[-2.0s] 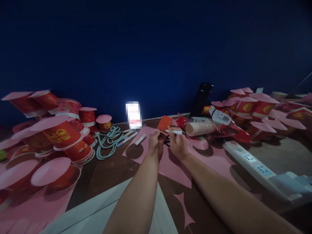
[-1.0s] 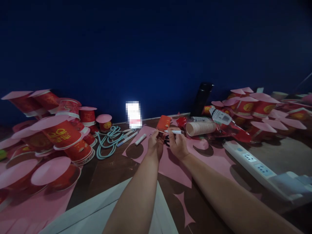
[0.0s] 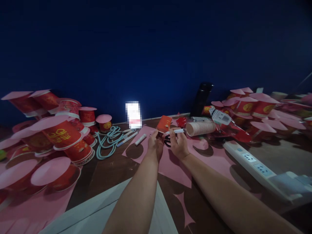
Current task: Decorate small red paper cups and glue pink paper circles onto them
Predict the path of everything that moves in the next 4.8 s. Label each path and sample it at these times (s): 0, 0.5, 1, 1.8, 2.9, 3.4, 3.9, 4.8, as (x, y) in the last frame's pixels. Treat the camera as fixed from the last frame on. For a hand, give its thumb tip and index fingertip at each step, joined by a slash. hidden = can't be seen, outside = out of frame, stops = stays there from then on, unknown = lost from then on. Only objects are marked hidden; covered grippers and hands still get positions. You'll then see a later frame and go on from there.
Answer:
red paper cup: (164, 124) (164, 124) (164, 123) (163, 124) (146, 138) (167, 143) (161, 148) (173, 143)
white marker pen: (176, 131) (172, 136) (170, 135) (178, 128) (179, 138) (180, 140) (173, 143) (186, 141)
pink paper sheet with cutouts: (171, 164) (171, 164) (171, 164) (171, 164) (171, 164) (171, 164) (154, 158) (166, 158)
small white tube: (140, 139) (140, 139) (140, 139) (140, 139) (140, 139) (140, 139) (140, 139) (139, 153)
left hand: (158, 129)/(159, 128) (158, 129)/(159, 129) (158, 130)/(160, 128) (158, 130)/(158, 129) (138, 145)/(138, 144) (159, 150)/(161, 154) (137, 152)/(141, 150) (164, 164)/(160, 169)
right hand: (172, 131)/(169, 131) (168, 135)/(166, 130) (167, 134)/(166, 128) (170, 129)/(176, 121) (174, 134)/(170, 130) (166, 145)/(177, 131) (158, 153)/(166, 136) (171, 145)/(183, 130)

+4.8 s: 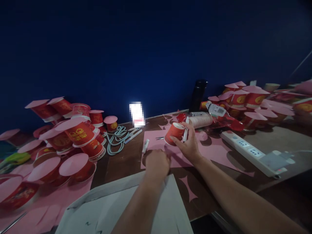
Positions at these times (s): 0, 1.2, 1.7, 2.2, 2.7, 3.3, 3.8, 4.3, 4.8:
red paper cup: (175, 134) (176, 131) (165, 134) (147, 135) (149, 137) stops
white marker pen: (186, 131) (187, 128) (173, 130) (169, 129) stops
pink paper sheet with cutouts: (170, 148) (171, 152) (167, 154) stops
small white tube: (146, 146) (129, 146) stops
left hand: (168, 153)/(165, 158) (166, 141)/(168, 136) (165, 138)/(161, 125) (150, 135)/(144, 127) (153, 138)/(147, 129) (149, 135)/(143, 126) (151, 135)/(150, 128) stops
right hand: (173, 136)/(183, 122) (175, 134)/(184, 121) (163, 140)/(169, 124) (160, 134)/(165, 120) (166, 135)/(167, 124) (165, 135)/(166, 124) (166, 136)/(165, 124) (166, 136)/(165, 125) (166, 129)/(165, 125)

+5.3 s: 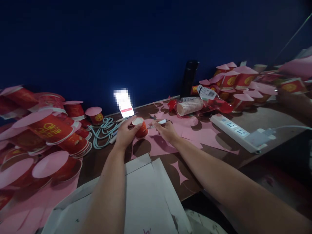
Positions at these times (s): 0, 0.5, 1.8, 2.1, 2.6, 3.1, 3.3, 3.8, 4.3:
white marker pen: (160, 122) (148, 133) (148, 135) (152, 130) (158, 123) (156, 119) (155, 118) (152, 113) (146, 111)
right hand: (153, 121)/(150, 125) (143, 135)/(140, 135) (144, 137)/(141, 137) (149, 133)/(148, 135) (153, 127)/(154, 131) (153, 122)/(155, 125) (151, 121)/(153, 124) (149, 118)/(151, 121) (144, 115)/(146, 118)

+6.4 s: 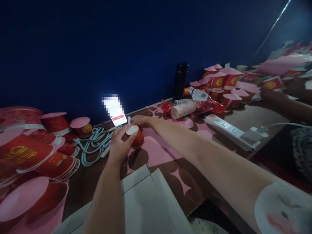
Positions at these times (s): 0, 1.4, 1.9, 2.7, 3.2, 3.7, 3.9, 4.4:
red paper cup: (135, 136) (136, 136) (135, 136) (95, 138) (93, 140) stops
white marker pen: hidden (155, 138) (154, 138) (159, 131) (157, 133) (158, 132) (158, 131) (167, 114)
left hand: (135, 133)/(131, 125) (135, 133)/(132, 126) (135, 133)/(131, 125) (94, 134)/(75, 138) (98, 135)/(77, 137) (129, 138)/(128, 137) (131, 140)/(129, 143) (129, 142)/(129, 143)

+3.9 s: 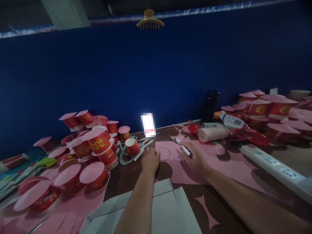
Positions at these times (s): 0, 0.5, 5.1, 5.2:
white marker pen: (184, 149) (194, 135) (188, 138) (188, 138)
pink paper sheet with cutouts: (176, 162) (176, 162) (160, 131) (160, 131)
black-handled scissors: (185, 145) (185, 145) (181, 161) (180, 162)
left hand: (158, 152)/(156, 154) (156, 154)/(156, 155) (148, 144)/(154, 142) (147, 144)/(152, 142)
right hand: (182, 150)/(178, 144) (192, 142)/(192, 131) (176, 167)/(174, 165) (175, 170)/(174, 168)

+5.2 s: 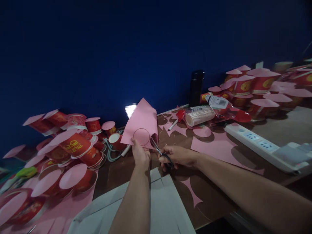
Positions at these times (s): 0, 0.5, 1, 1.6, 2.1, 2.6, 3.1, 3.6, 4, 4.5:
pink paper sheet with cutouts: (143, 122) (143, 123) (146, 122) (149, 124) (149, 128) (149, 128) (149, 128) (148, 128) (148, 128) hidden
black-handled scissors: (161, 153) (163, 151) (168, 143) (167, 139) (167, 140) (166, 140) (167, 141) (166, 141) (165, 141) (167, 144)
left hand: (132, 138)/(139, 134) (132, 138)/(137, 136) (147, 135)/(151, 143) (150, 136)/(154, 143) (149, 137)/(153, 143) (149, 136)/(151, 144) (148, 136)/(150, 143) (146, 136)/(148, 142) (145, 136)/(148, 141) unknown
right hand: (159, 160)/(160, 158) (158, 157)/(160, 153) (160, 143)/(162, 141) (161, 144)/(163, 140) (161, 144)/(163, 141) (161, 143)/(163, 141) (161, 143)/(164, 141) (161, 144)/(162, 142) stops

